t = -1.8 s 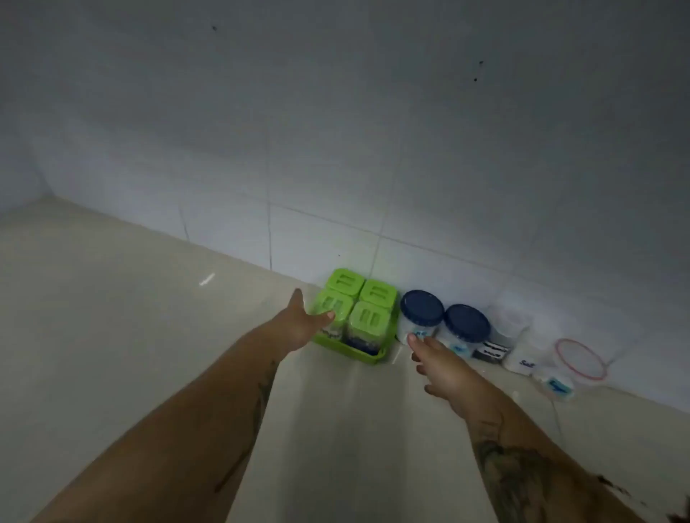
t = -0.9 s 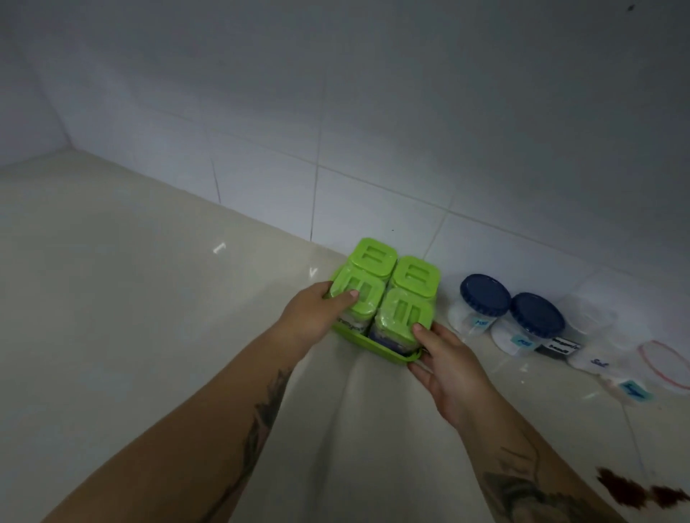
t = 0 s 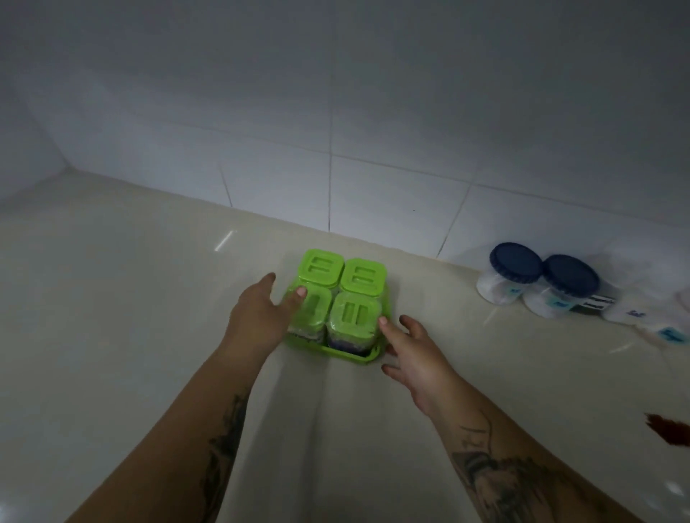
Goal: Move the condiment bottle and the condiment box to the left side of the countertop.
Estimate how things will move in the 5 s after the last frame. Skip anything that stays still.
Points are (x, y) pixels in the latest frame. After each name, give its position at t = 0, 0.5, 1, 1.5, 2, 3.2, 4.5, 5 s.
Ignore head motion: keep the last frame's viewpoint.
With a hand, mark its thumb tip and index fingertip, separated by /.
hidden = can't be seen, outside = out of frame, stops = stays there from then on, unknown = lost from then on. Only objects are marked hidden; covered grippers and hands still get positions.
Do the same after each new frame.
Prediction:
blue-lidded jar: (509, 272) (509, 272) (513, 268) (479, 333) (288, 392) (283, 361) stops
blue-lidded jar: (562, 285) (561, 283) (554, 285) (529, 342) (356, 394) (346, 369) stops
dark spice bottle with black label: (599, 298) (599, 298) (599, 298) (599, 298) (599, 298) (599, 298) (562, 385) (312, 498)
white salt bottle: (637, 306) (637, 306) (637, 306) (637, 306) (637, 306) (637, 306) (621, 366) (394, 485)
left hand: (304, 288)/(273, 271) (512, 269)/(476, 234) (532, 291)/(504, 244) (508, 363)/(474, 300) (310, 426)/(273, 361) (592, 319)/(580, 266) (620, 402)/(575, 358) outside/(301, 464)
right hand: (381, 316)/(398, 313) (553, 289)/(582, 272) (551, 297)/(582, 270) (527, 373)/(550, 329) (355, 433)/(366, 380) (662, 318)/outside (635, 362)/(657, 336) (377, 498)/(414, 449)

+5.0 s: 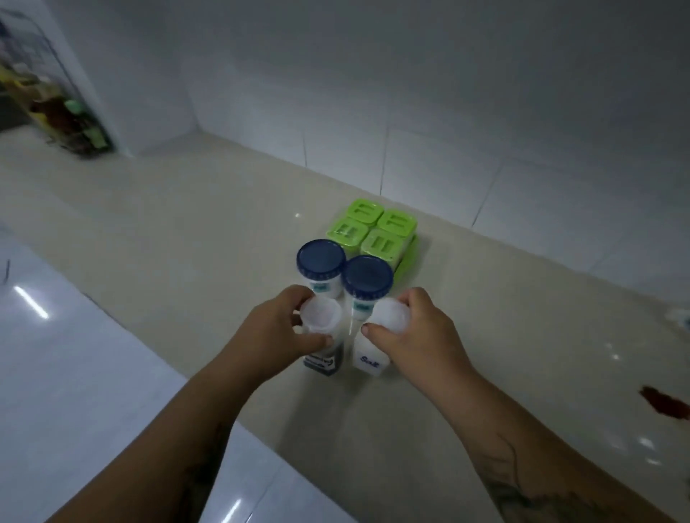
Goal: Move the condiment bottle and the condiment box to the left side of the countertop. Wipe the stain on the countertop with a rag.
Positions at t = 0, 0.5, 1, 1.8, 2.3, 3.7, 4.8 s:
dark spice bottle with black label: (322, 334) (312, 295) (306, 292) hidden hidden (300, 296) (300, 296)
white salt bottle: (378, 336) (345, 309) (342, 308) hidden hidden (342, 314) (342, 314)
clear container with red-rimmed lid: (680, 315) (680, 315) (680, 315) (680, 315) outside (403, 326) (403, 326)
left hand: (330, 343)/(319, 300) (309, 303)/(302, 271) (295, 288)/(281, 249) (619, 349)/(612, 326) (620, 348)/(612, 326) (417, 407)/(414, 389) (536, 471)/(500, 409)
right hand: (362, 324)/(395, 307) (320, 301)/(351, 284) (335, 312)/(362, 271) outside (689, 301)/outside (439, 338)/(464, 290) outside/(539, 513)

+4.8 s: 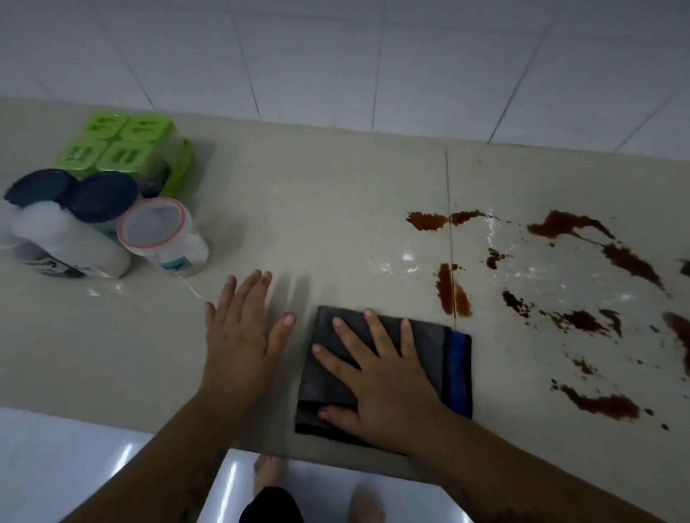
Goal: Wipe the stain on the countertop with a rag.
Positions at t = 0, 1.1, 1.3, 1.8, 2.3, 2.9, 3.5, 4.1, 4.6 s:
gray and blue rag: (385, 377) (389, 195) (418, 221) (437, 180) (362, 175) (400, 172) (380, 167) (386, 179) (379, 287)
left hand: (288, 313)/(265, 275) (281, 222)/(269, 196) (284, 224)/(270, 199) (281, 226)/(274, 204) (282, 227)/(274, 205) (283, 228)/(273, 205) (281, 226)/(255, 196) (275, 228)/(258, 201) (289, 265)/(276, 239)
right hand: (319, 409)/(317, 347) (329, 175)/(339, 155) (347, 203)/(370, 176) (384, 156)/(396, 139) (317, 156)/(324, 139) (350, 155)/(359, 138) (328, 158)/(332, 140) (338, 169)/(339, 151) (326, 273)/(319, 247)

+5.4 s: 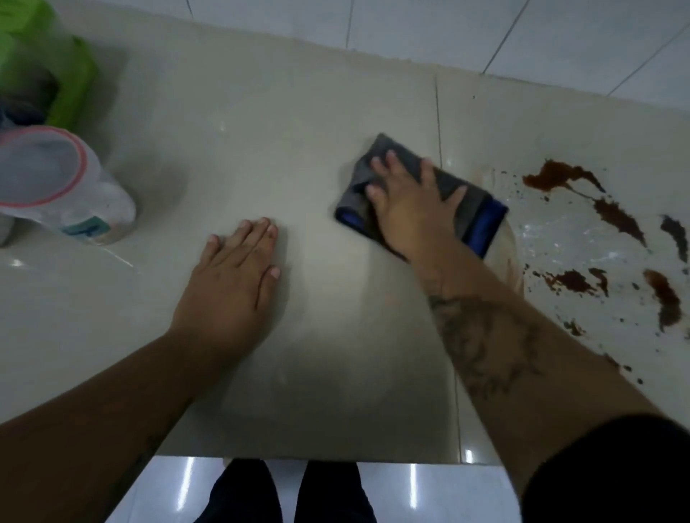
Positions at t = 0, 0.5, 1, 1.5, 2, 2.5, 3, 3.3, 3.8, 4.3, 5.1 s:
gray and blue rag: (420, 202) (375, 229) (456, 330) (434, 305) (536, 319) (574, 262) (476, 161) (468, 229) (500, 179) (518, 167) (503, 108)
left hand: (273, 268)/(271, 228) (271, 279)/(271, 237) (274, 279)/(274, 239) (278, 283)/(278, 242) (351, 314)/(345, 269) (344, 306)/(341, 260) (326, 179)/(312, 149) (389, 166)/(381, 133) (392, 171)/(383, 146) (391, 174)/(385, 146) (390, 177)/(368, 135)
right hand: (371, 185)/(378, 156) (315, 218)/(313, 190) (442, 385)/(412, 345) (386, 353)/(374, 283) (498, 343)/(487, 298) (520, 252)/(537, 222) (427, 160)/(441, 133) (410, 230)/(419, 193) (443, 171)/(460, 140) (461, 154)/(480, 128) (455, 110)/(466, 86)

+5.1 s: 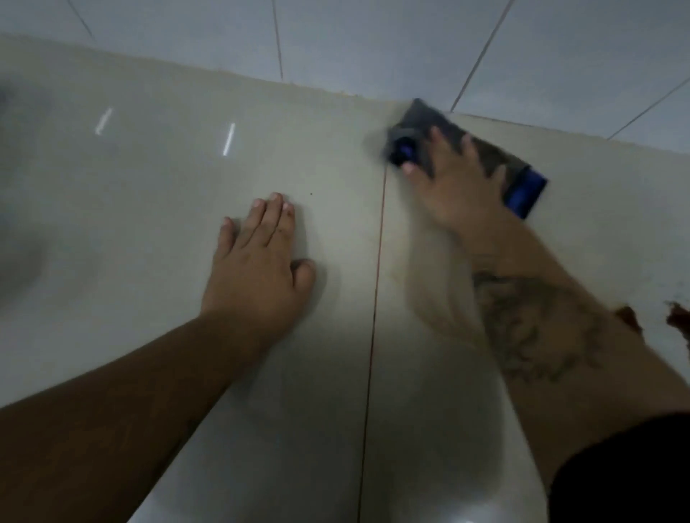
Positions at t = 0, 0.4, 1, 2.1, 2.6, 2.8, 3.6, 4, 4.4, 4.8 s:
gray and blue rag: (466, 162) (376, 236) (404, 298) outside (585, 275) outside (676, 344) outside (663, 411) (400, 513)
left hand: (306, 255)/(286, 198) (272, 246)/(262, 187) (285, 255)/(282, 209) (457, 352)/(419, 293) (442, 346)/(414, 293) (447, 348)/(422, 296) (441, 411)/(416, 340) (429, 410)/(405, 336) (276, 517)/(264, 416) (243, 504)/(242, 408)
right hand: (405, 164)/(424, 131) (309, 251)/(310, 204) (330, 297)/(340, 250) (688, 306)/outside (546, 289)/(540, 244) (684, 295)/(689, 255) (628, 349)/(620, 297) outside (597, 415)/(602, 362) outside/(336, 479)

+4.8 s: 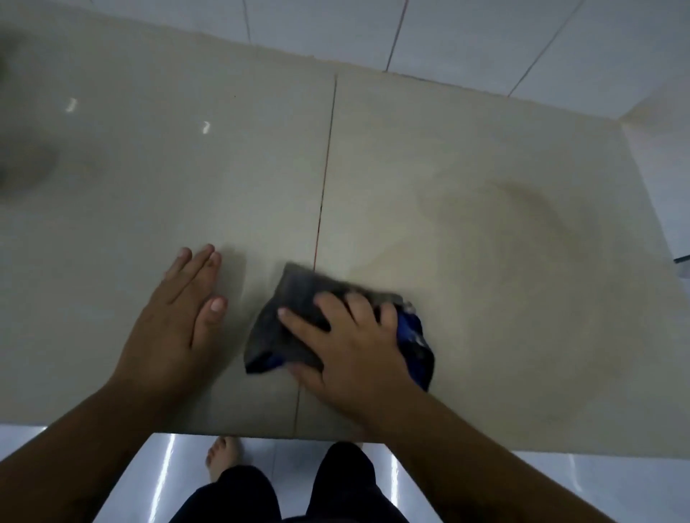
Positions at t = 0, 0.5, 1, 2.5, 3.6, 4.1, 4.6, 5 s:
gray and blue rag: (336, 329) (409, 367) (467, 219) (586, 273) (627, 242) (539, 251) (541, 371) (604, 193)
left hand: (218, 297)/(217, 253) (222, 299)/(221, 255) (190, 294)/(180, 250) (421, 277)/(406, 243) (449, 265)/(433, 232) (438, 274)/(427, 240) (440, 274)/(428, 241) (437, 271)/(436, 237)
right hand: (291, 361)/(289, 310) (354, 403)/(360, 346) (421, 212)/(435, 192) (532, 259)/(540, 239) (584, 230)/(590, 212) (502, 253)/(502, 223) (493, 386)/(490, 344) (570, 178)/(579, 159)

